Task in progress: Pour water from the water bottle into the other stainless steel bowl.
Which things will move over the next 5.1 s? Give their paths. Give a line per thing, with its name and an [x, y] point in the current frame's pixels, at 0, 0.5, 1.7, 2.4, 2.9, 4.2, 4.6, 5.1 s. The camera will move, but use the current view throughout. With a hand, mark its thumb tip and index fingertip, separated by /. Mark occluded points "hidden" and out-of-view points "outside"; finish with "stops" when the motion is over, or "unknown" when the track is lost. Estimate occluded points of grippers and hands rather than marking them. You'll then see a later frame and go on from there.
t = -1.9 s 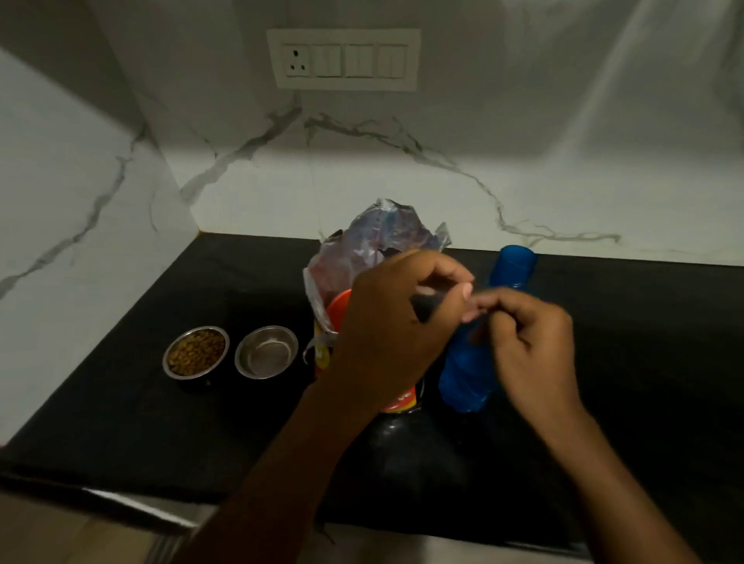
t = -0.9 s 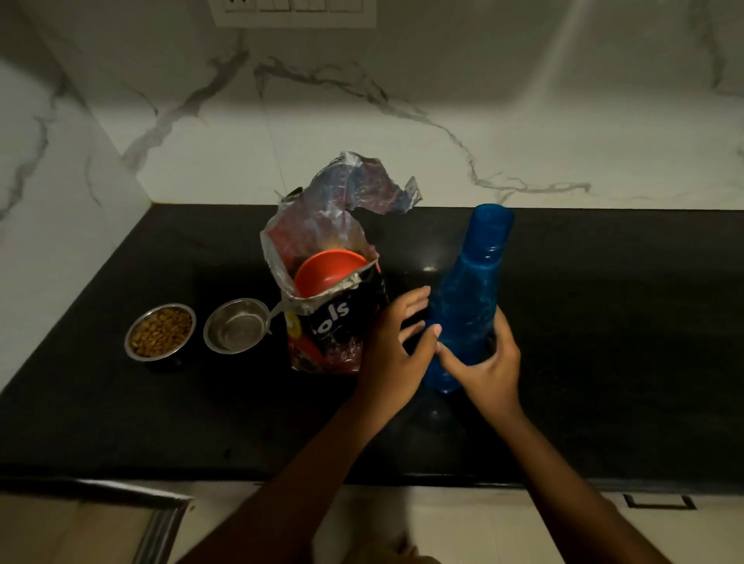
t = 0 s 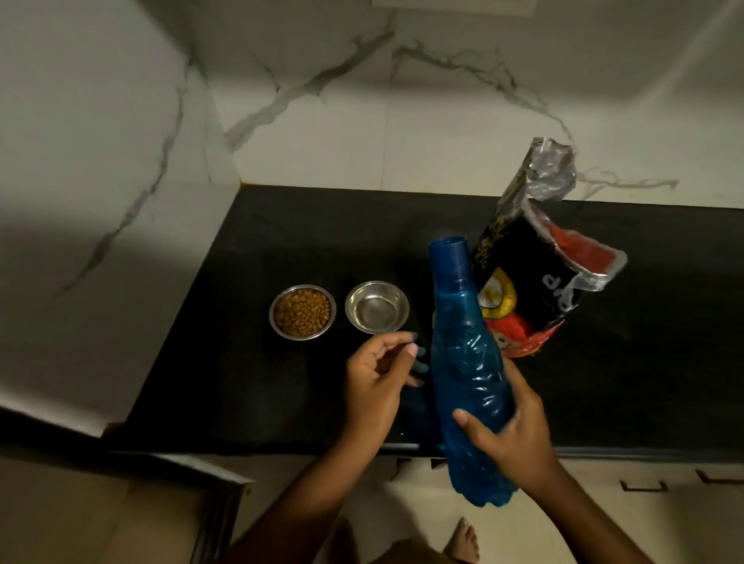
blue plastic water bottle: [470, 378] [432, 404] [428, 414] [432, 419] [430, 420] [432, 416] stops
left hand: [411, 348]/[413, 338] [389, 354]/[392, 347] [361, 333]/[365, 336] [359, 333]/[366, 336] [360, 333]/[367, 337] [360, 332]/[367, 337] [360, 333]/[366, 338] [358, 334]/[368, 344]
right hand: [453, 411]/[474, 344] [422, 417]/[439, 369] [417, 426]/[432, 388] [414, 429]/[440, 389] [418, 428]/[433, 396] [415, 427]/[434, 398] [416, 426]/[435, 400] [410, 426]/[430, 390]

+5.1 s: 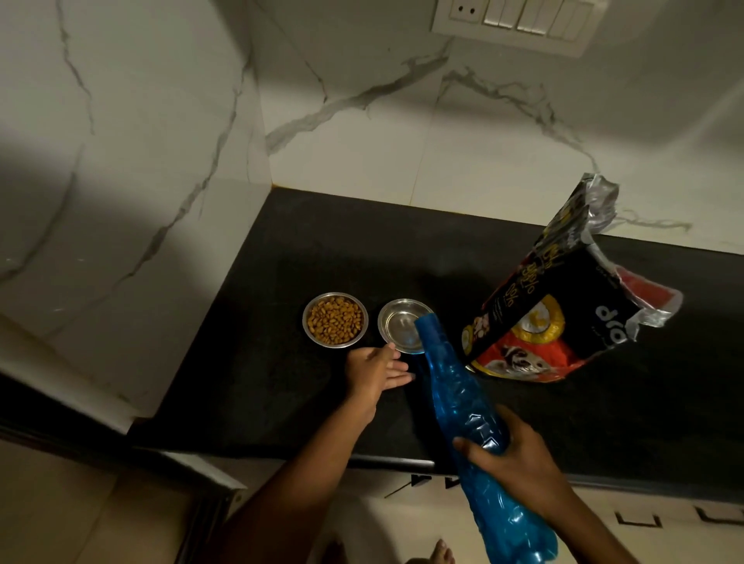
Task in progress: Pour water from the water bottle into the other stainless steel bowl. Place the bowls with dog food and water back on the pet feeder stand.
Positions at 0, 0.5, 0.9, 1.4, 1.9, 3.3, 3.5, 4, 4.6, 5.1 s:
blue plastic water bottle: [478, 431] [510, 413] [645, 418] [708, 344] [681, 320] [620, 363] stops
left hand: [393, 346]/[402, 357] [432, 378]/[444, 382] [536, 394]/[535, 400] [628, 388]/[622, 375] [616, 375]/[615, 357] [297, 343]/[292, 343] [293, 323]/[282, 321] [303, 321]/[302, 317] [306, 319]/[309, 315] [293, 323]/[295, 317]
right hand: [452, 444]/[468, 408] [478, 451]/[514, 383] [588, 468]/[627, 394] [646, 376]/[703, 329] [639, 347]/[677, 301] [454, 343]/[450, 324] [446, 336]/[455, 319] [431, 329]/[432, 323] stops

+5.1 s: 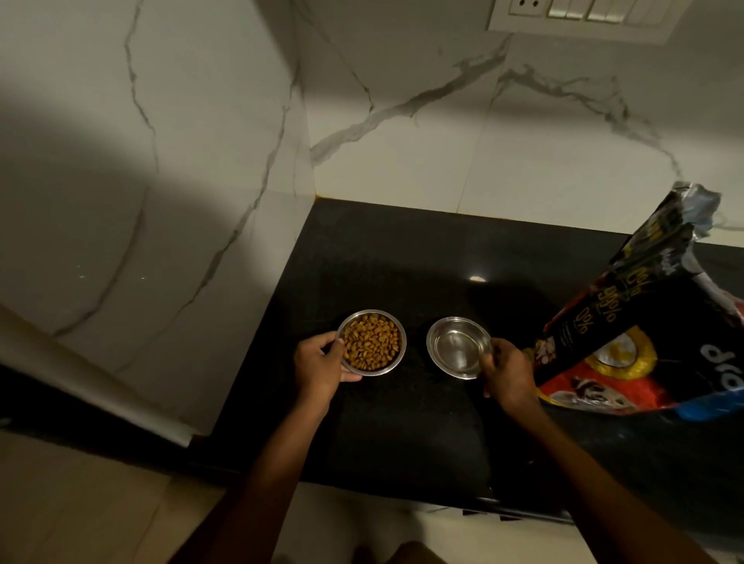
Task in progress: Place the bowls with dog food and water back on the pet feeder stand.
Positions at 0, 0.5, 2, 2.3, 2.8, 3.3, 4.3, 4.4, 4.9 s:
steel bowl of dog food: [371, 342] [357, 363] [343, 381] [313, 431] outside outside outside outside outside
steel water bowl: [459, 348] [458, 348] [438, 346] [409, 373] [341, 483] outside outside outside outside
left hand: [341, 342]/[341, 336] [325, 366]/[325, 359] [309, 388]/[315, 382] [276, 453]/[274, 442] outside outside outside outside outside
right hand: [484, 355]/[481, 344] [482, 353]/[480, 344] [465, 350]/[458, 340] [437, 367]/[427, 363] [364, 461]/[357, 465] outside outside outside outside

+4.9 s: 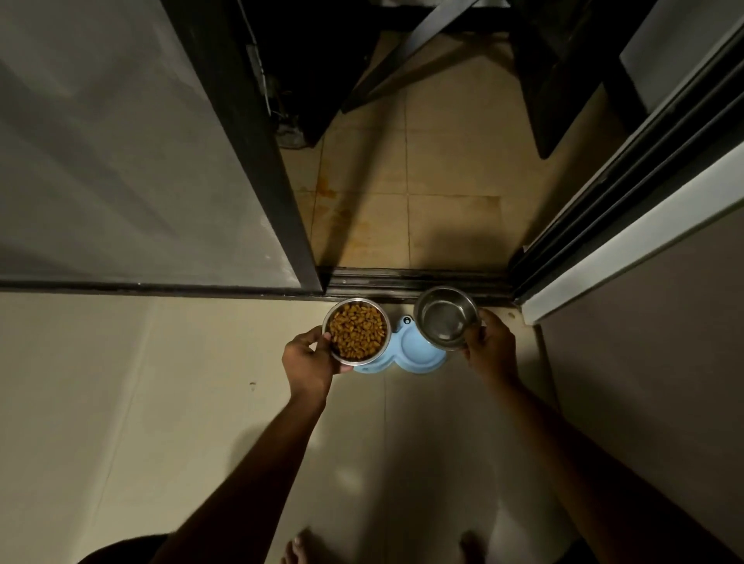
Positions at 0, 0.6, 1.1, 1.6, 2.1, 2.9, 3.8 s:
steel bowl of dog food: [357, 331] [367, 340] stops
steel water bowl: [446, 317] [427, 332] [424, 343] stops
left hand: [327, 335]/[335, 337] [347, 347]/[354, 344] [350, 356]/[356, 352] [355, 354]/[353, 350] [351, 348]/[347, 349] [407, 362]/[408, 351] [400, 359]/[408, 353]
right hand: [469, 324]/[462, 325] [445, 341]/[440, 338] [440, 350]/[435, 343] [440, 349]/[437, 344] [437, 347]/[433, 343] [435, 344]/[435, 339] [442, 343]/[442, 340]

